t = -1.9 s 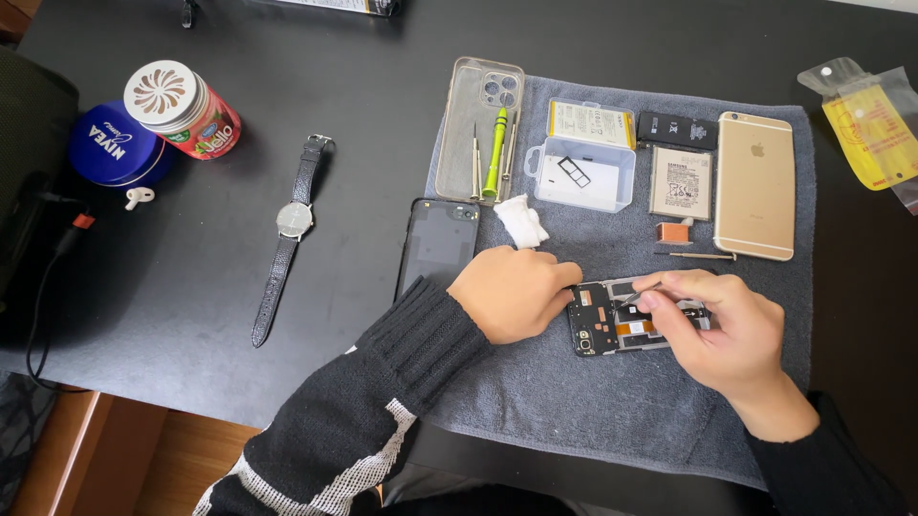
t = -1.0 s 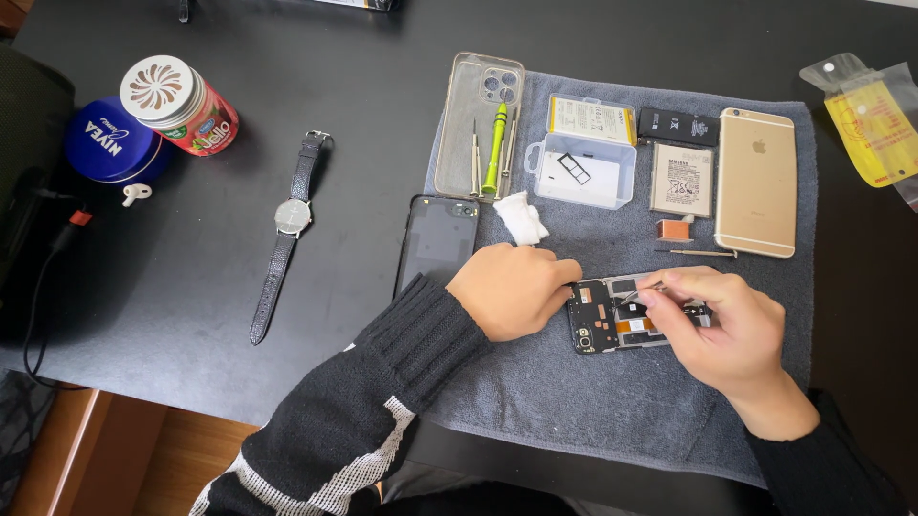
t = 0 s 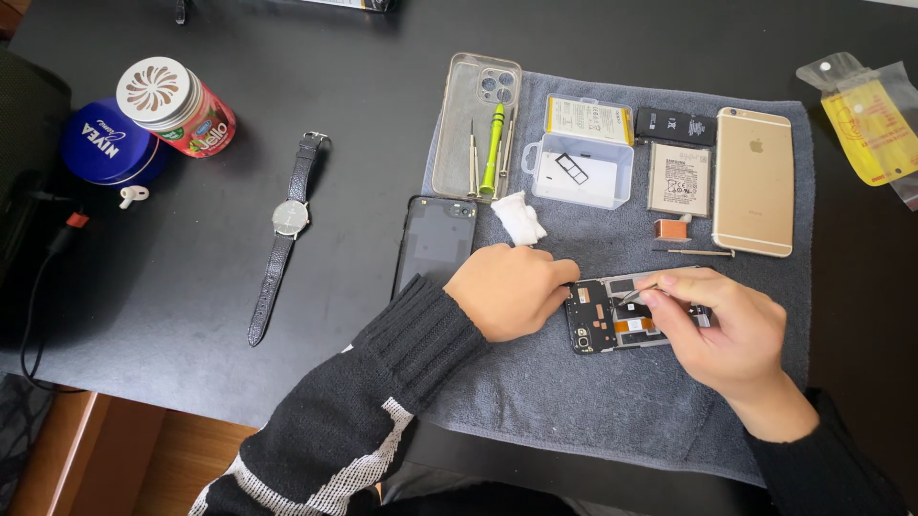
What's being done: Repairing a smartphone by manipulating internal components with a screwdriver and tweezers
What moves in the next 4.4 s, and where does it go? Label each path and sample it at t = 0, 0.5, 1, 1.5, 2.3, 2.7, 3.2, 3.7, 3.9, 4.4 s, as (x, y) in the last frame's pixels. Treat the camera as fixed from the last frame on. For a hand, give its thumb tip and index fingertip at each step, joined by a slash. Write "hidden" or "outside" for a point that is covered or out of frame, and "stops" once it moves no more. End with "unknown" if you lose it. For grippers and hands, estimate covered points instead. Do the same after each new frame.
small silver precision screwdriver: (638, 292) (639, 291) (637, 291) (648, 287) (568, 126) (568, 128) (603, 125) (681, 266) (645, 285) (633, 296)
right hand: (647, 290)/(660, 287) (648, 290)/(662, 284) (642, 290)/(652, 288) (670, 276)/(668, 271) (580, 114)/(596, 104) (581, 116)/(597, 104) (603, 118)/(630, 109) (689, 262)/(720, 265) (659, 289)/(682, 280) (648, 300)/(670, 290)

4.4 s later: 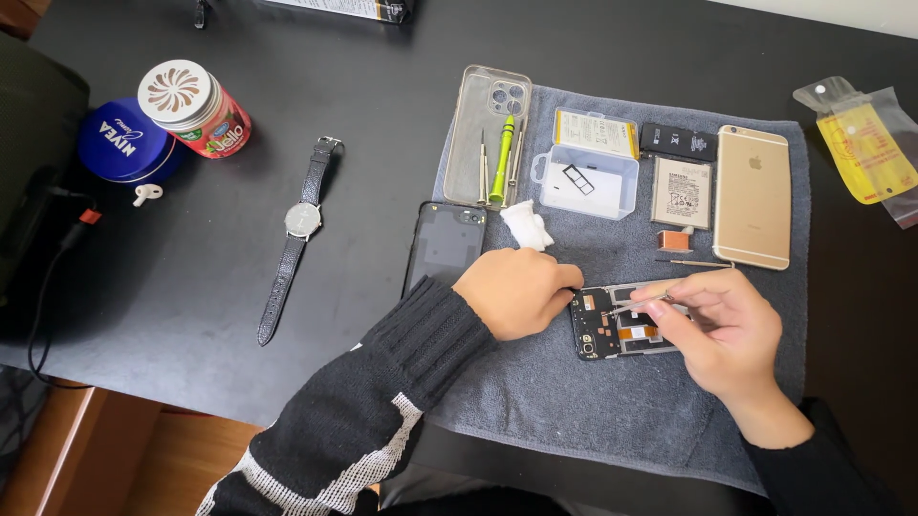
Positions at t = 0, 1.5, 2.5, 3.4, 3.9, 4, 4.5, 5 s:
small silver precision screwdriver: (638, 304) (633, 315) (631, 319) stops
left hand: (567, 293)/(562, 291) (568, 292)/(562, 292) (569, 292)/(563, 292) (574, 314)/(564, 290) (579, 324)/(563, 290) stops
right hand: (653, 308)/(674, 298) (648, 317)/(664, 310) (647, 319)/(661, 311) stops

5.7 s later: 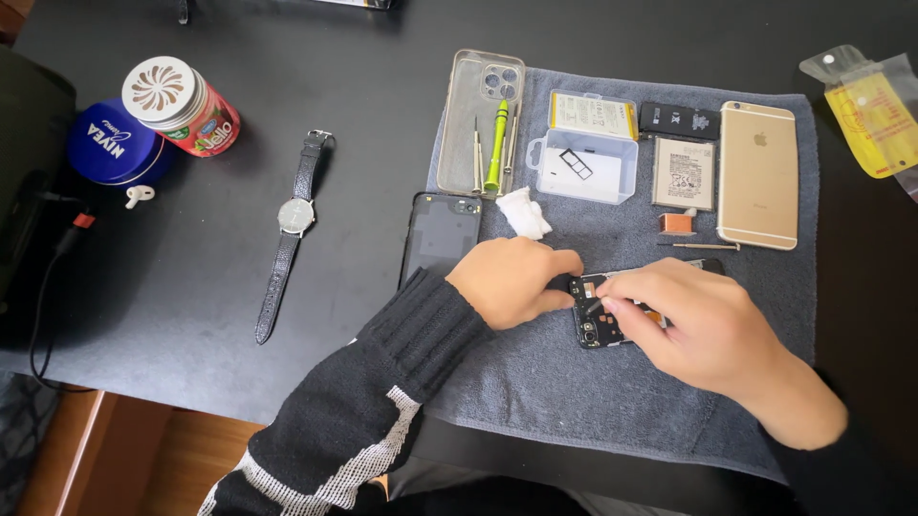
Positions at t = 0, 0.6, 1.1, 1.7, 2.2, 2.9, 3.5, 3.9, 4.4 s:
right hand: (614, 301)/(610, 293) (595, 302)/(603, 302) (601, 296)/(607, 301) (596, 299)/(604, 296) (598, 298)/(600, 298) stops

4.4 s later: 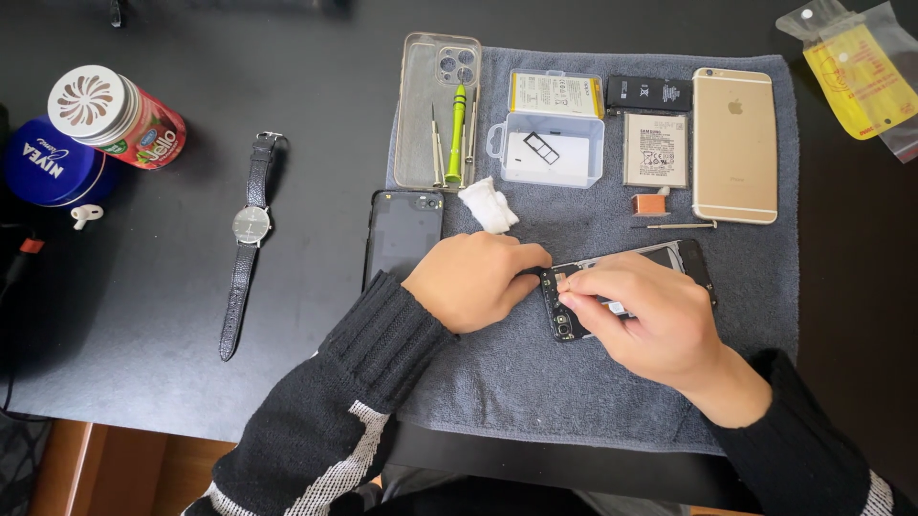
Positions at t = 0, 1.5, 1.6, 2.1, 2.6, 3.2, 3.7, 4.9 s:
small silver precision screwdriver: (562, 294) (746, 206) (738, 197) (589, 127) (551, 142) (562, 140) (743, 230) (683, 251)
opened black smartphone with exposed internals: (621, 295) (587, 306) stops
left hand: (532, 276)/(540, 269) (525, 359)/(544, 269) (547, 360)/(546, 268) (470, 257)/(446, 260) (466, 249)/(460, 269) (503, 293)/(489, 290) (521, 298)/(526, 288) (540, 359)/(552, 273)
right hand: (570, 288)/(571, 290) (757, 199)/(816, 179) (763, 183)/(817, 167) (598, 114)/(624, 100) (556, 132)/(576, 114) (579, 128)/(596, 114) (766, 223)/(810, 220) (692, 251)/(711, 242)

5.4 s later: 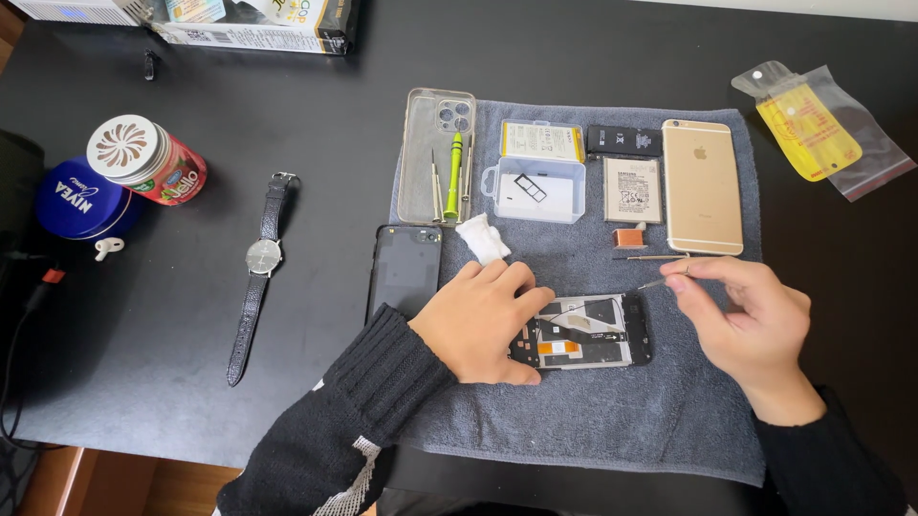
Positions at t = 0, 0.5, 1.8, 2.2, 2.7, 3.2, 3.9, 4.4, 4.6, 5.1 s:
right hand: (673, 278)/(690, 271) (678, 278)/(693, 272) (676, 278)/(688, 274) (657, 274)/(669, 268) stops

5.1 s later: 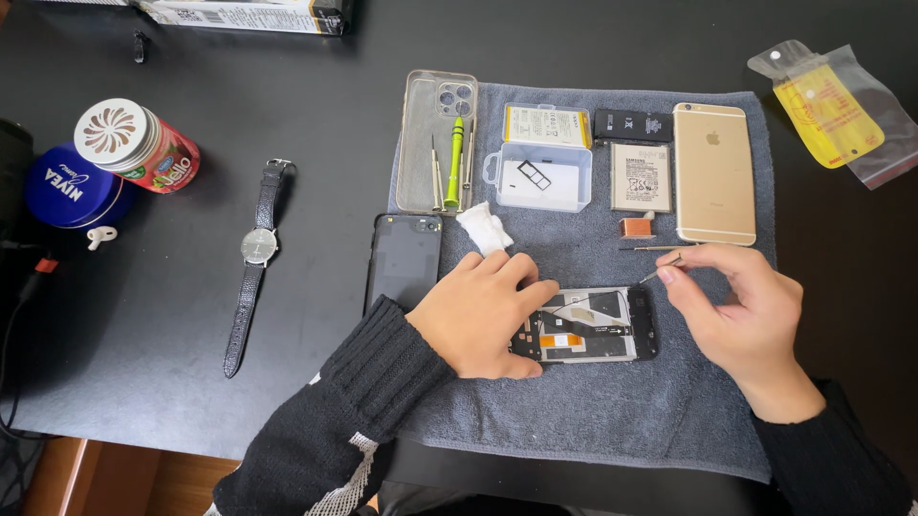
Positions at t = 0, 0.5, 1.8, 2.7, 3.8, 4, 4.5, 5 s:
small silver precision screwdriver: (661, 269) (661, 270) (663, 273) (664, 273) (536, 139) (533, 143) (540, 143) (632, 235)
left hand: (537, 376)/(549, 293) (537, 376)/(550, 294) (537, 376)/(550, 294) (538, 375)/(551, 293) (535, 374)/(550, 294) (535, 375)/(549, 295) (535, 374)/(548, 296) (569, 324)/(551, 272)
right hand: (666, 267)/(685, 257) (667, 269)/(684, 258) (671, 268)/(687, 262) (672, 269)/(694, 261) (545, 131)/(559, 122) (544, 134)/(558, 126) (554, 133)/(567, 122) (660, 225)/(682, 217)

